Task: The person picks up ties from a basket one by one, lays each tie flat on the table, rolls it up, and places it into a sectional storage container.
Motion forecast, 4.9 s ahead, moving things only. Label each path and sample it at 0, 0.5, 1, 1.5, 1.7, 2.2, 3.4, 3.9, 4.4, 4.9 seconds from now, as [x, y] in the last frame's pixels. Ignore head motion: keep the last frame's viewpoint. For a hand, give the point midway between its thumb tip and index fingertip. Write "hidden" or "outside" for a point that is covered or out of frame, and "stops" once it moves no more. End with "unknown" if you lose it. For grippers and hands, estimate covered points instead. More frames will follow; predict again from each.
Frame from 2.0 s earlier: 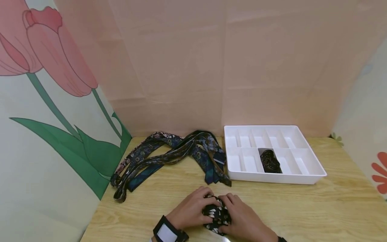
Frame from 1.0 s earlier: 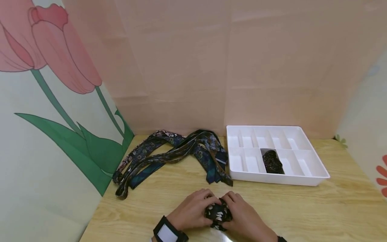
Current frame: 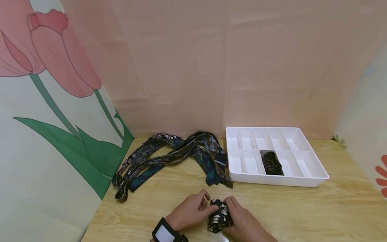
black tie with white pattern: [219, 216] [221, 204] [223, 200] [222, 201] [223, 201] [233, 190] [258, 153] [251, 154] [252, 156] [253, 157]
left hand: [225, 203] [234, 201] [236, 200] [232, 200] [233, 200] [227, 172] [241, 161] stops
right hand: [232, 218] [237, 208] [236, 203] [233, 201] [234, 203] [242, 190] [268, 155] [265, 157] stops

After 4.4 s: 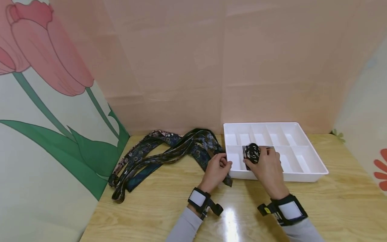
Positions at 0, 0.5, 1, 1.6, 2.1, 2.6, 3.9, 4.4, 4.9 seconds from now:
brown tie with blue-grey flowers: [172, 154] [172, 154] [172, 154] [172, 154] [172, 154] [176, 154] [203, 188] [208, 191] [215, 189]
left hand: [240, 158] [240, 158] [240, 158] [228, 158] [190, 153] [188, 156] [209, 180] [205, 178] [208, 178]
right hand: [263, 155] [264, 157] [264, 160] [264, 160] [259, 165] [249, 170] [224, 197] [240, 207] [259, 212]

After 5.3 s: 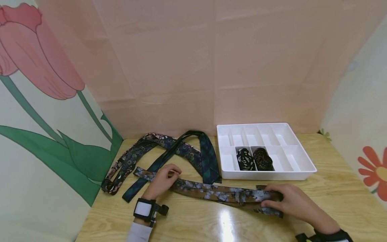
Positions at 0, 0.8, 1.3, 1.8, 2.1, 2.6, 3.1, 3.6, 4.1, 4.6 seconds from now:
brown tie with blue-grey flowers: [215, 193] [231, 191] [235, 191] [233, 191] [235, 192] [236, 195] [236, 194] [237, 193] [238, 194] [241, 194]
left hand: [190, 173] [162, 172] [159, 177] [157, 179] [154, 181] [152, 185] [152, 186] [150, 186] [149, 186] [156, 185]
right hand: [271, 199] [304, 198] [315, 197] [317, 193] [325, 199] [329, 202] [325, 192] [233, 203] [191, 193] [190, 195]

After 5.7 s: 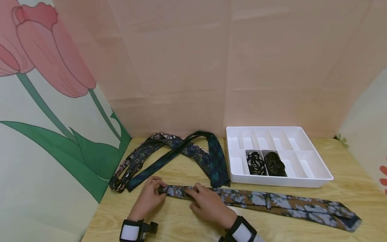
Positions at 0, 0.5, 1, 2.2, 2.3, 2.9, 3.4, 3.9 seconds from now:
left hand: [177, 190] [173, 190] [174, 191] [186, 194] [187, 194] [192, 198] [194, 201] [195, 203]
right hand: [196, 199] [177, 192] [178, 190] [188, 193] [188, 193] [192, 197] [193, 199] [195, 201]

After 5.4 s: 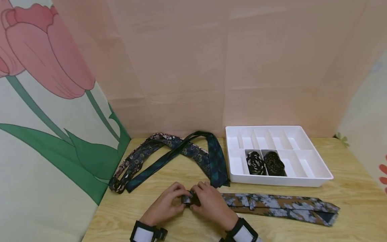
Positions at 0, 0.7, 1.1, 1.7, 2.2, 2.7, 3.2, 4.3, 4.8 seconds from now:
brown tie with blue-grey flowers: [254, 204] [251, 204] [249, 204] [247, 204] [245, 205] [245, 204] [243, 205] [196, 204] [194, 204]
right hand: [200, 200] [201, 203] [201, 204] [201, 204] [203, 203] [206, 203] stops

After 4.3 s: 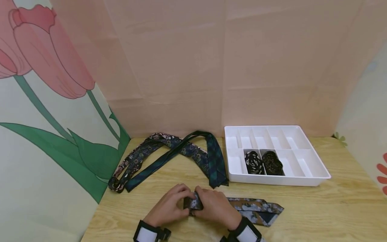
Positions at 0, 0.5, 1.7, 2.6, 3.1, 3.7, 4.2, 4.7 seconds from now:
brown tie with blue-grey flowers: [195, 203] [193, 203] [200, 206] [204, 208] [206, 208] [206, 211] [209, 208] [212, 209]
left hand: [203, 205] [203, 204] [211, 208] [214, 210] [217, 210] [218, 211] [219, 209] [223, 208]
right hand: [204, 206] [205, 205] [211, 209] [215, 209] [217, 210] [218, 210] [223, 204] [225, 206]

